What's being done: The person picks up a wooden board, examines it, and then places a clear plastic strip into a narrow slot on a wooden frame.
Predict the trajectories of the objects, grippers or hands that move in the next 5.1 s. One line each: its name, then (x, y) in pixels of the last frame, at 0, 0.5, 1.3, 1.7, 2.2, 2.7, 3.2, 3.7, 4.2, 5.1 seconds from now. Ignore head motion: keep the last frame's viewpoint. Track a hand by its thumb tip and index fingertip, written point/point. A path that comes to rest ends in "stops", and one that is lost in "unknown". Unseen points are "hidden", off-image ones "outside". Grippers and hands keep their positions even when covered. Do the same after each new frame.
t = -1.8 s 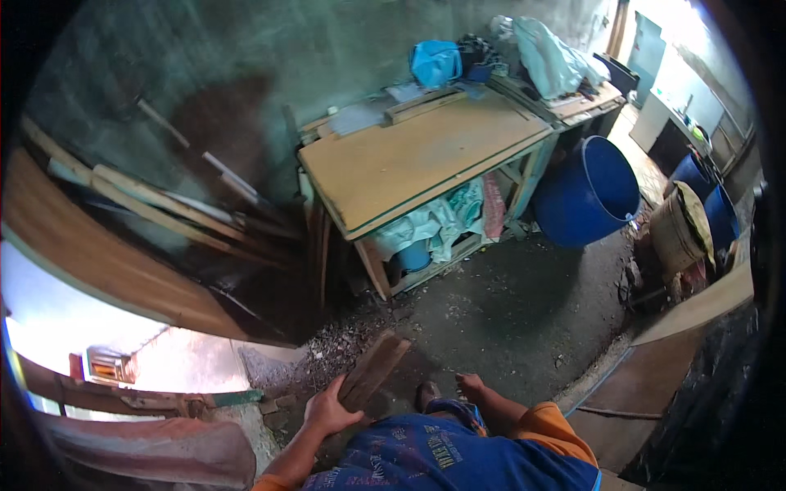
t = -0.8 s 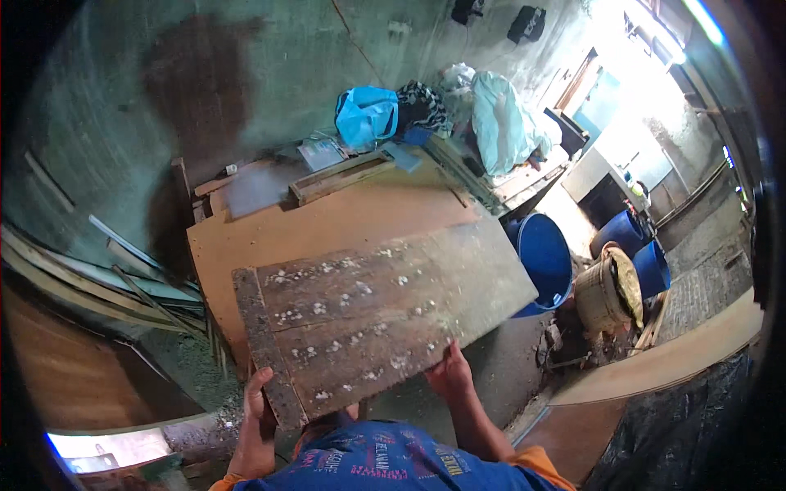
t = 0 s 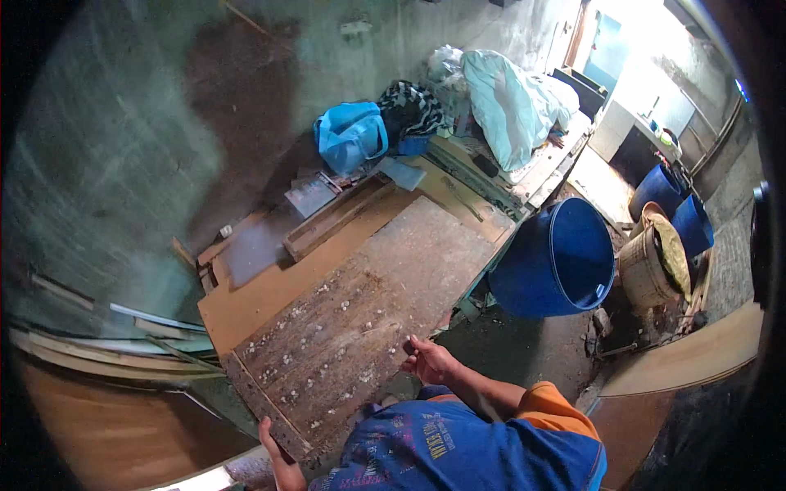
weathered wooden board with white spots: (362, 317) (372, 306) (380, 309) (370, 312) stops
left hand: (263, 418)/(272, 404) (267, 402)/(275, 396) (285, 400)/(271, 399) (278, 424)/(256, 424) (338, 482)/(321, 481) outside outside outside outside outside
right hand: (414, 334)/(415, 345) (405, 336)/(406, 342) (421, 342)/(417, 355) (432, 363)/(435, 373) (431, 406)/(434, 398) (420, 425)/(426, 419) (353, 441)/(358, 439) (303, 455)/(307, 450) (339, 480)/(345, 475) (415, 455)/(417, 455)

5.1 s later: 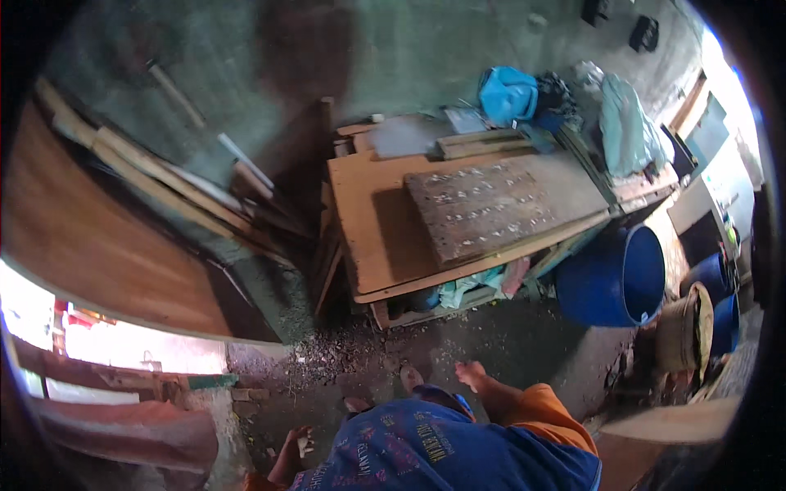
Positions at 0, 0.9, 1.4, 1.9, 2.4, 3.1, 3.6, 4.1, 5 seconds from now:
left hand: (308, 426)/(311, 424) (335, 391)/(332, 390) (338, 385)/(335, 386) (357, 354)/(338, 343) (440, 274)/(432, 249) (435, 272)/(427, 253) (426, 270)/(417, 256) (423, 268)/(411, 257) (448, 249)/(432, 227)
right hand: (451, 373)/(452, 375) (459, 393)/(460, 402) (467, 363)/(461, 372) (494, 304)/(502, 285) (474, 242)/(479, 221) (428, 219)/(428, 197) (493, 189)/(500, 175) (569, 245)/(582, 249) (564, 240)/(575, 230)

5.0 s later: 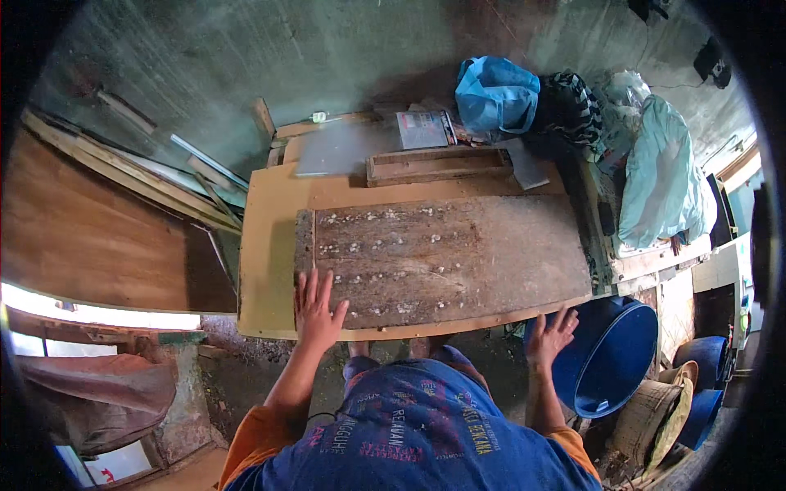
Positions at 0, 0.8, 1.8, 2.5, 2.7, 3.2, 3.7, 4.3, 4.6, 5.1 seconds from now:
left hand: (344, 302)/(329, 273) (319, 309)/(300, 287) (317, 306)/(305, 286) (315, 304)/(302, 283) (315, 304)/(301, 283) (318, 303)/(303, 281) (318, 304)/(301, 282) (323, 309)/(304, 284) (328, 312)/(308, 286) (334, 315)/(314, 286)
right hand: (542, 316)/(568, 305) (380, 324)/(383, 292) (356, 363)/(342, 343) (445, 332)/(458, 299) (511, 320)/(539, 307) (450, 275)/(469, 248) (408, 224)/(418, 198) (551, 246)/(572, 241) (474, 199)/(482, 176) (449, 179)/(446, 169)

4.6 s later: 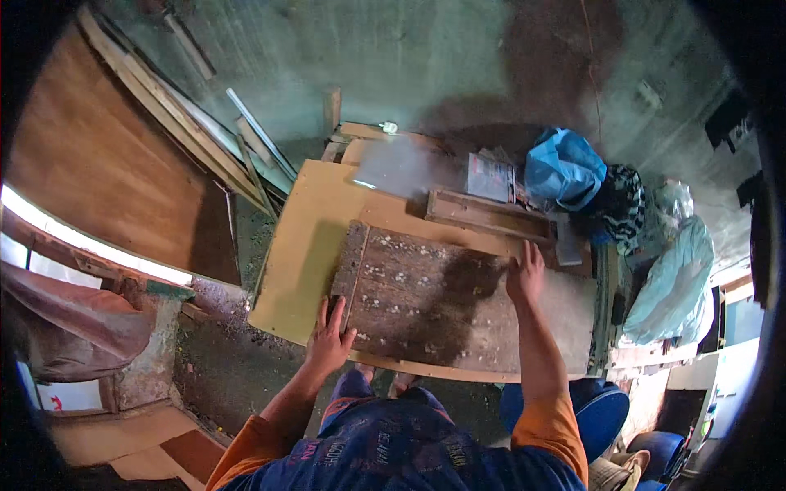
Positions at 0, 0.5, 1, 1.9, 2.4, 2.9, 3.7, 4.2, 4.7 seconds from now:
narrow rectangular wooden frame: (491, 217) (495, 216) (463, 268) (449, 277) stops
left hand: (352, 330)/(340, 299) (357, 334)/(345, 301) (356, 336)/(346, 300) (367, 299)/(354, 264) (351, 283)/(340, 262) (348, 283)/(339, 263) unknown
right hand: (515, 261)/(529, 242) (495, 232)/(493, 221) (466, 290)/(460, 282) (532, 318)/(545, 312) (510, 315)/(524, 303) (512, 312)/(525, 302) (513, 323)/(528, 311) (571, 364)/(582, 361) (588, 354)/(588, 340)

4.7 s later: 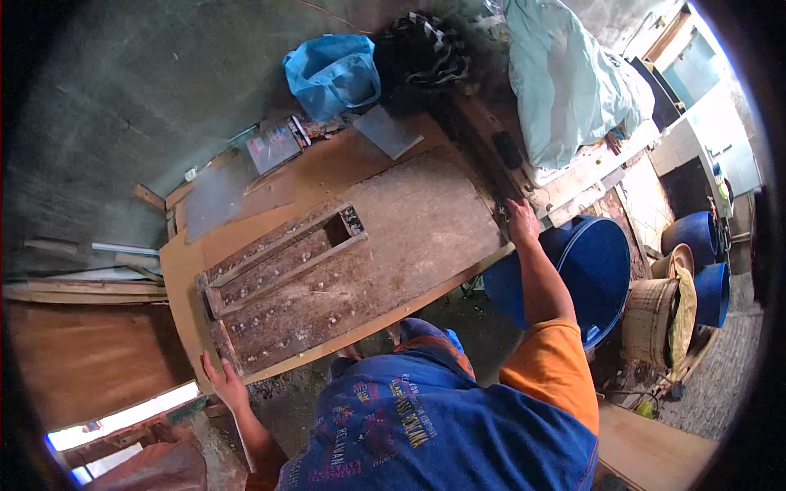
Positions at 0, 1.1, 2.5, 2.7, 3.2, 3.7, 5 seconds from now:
left hand: (222, 360)/(205, 350) (233, 368)/(218, 358) (233, 367)/(218, 358) (228, 366)/(213, 356) (223, 379)/(204, 365) (218, 385)/(199, 367) (225, 387)/(205, 370)
right hand: (516, 215)/(507, 201) (511, 209)/(509, 203) (517, 212)/(519, 203) (520, 221)/(523, 215) (518, 239)/(518, 235) (502, 245)/(500, 243) (511, 223)/(516, 227)

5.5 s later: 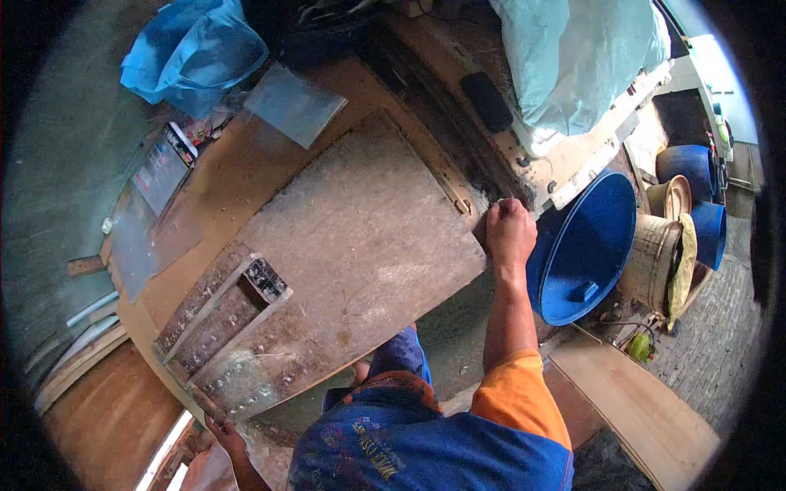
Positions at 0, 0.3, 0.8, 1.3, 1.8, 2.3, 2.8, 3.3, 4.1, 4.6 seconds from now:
left hand: (225, 420)/(203, 411) (225, 420)/(205, 412) (224, 419)/(203, 411) (228, 419)/(206, 411) (232, 417)/(210, 412) (236, 419)/(214, 413) (237, 416)/(214, 410) (233, 414)/(212, 409) (242, 414)/(214, 408) (245, 415)/(216, 410)
right hand: (499, 205)/(504, 208) (505, 204)/(503, 204) (512, 204)/(508, 200) (493, 195)/(480, 176) (496, 187)/(492, 174) (496, 172)/(498, 165) (495, 154)/(488, 150) (496, 161)/(496, 154) (199, 148)/(212, 130) (186, 138)/(194, 138)

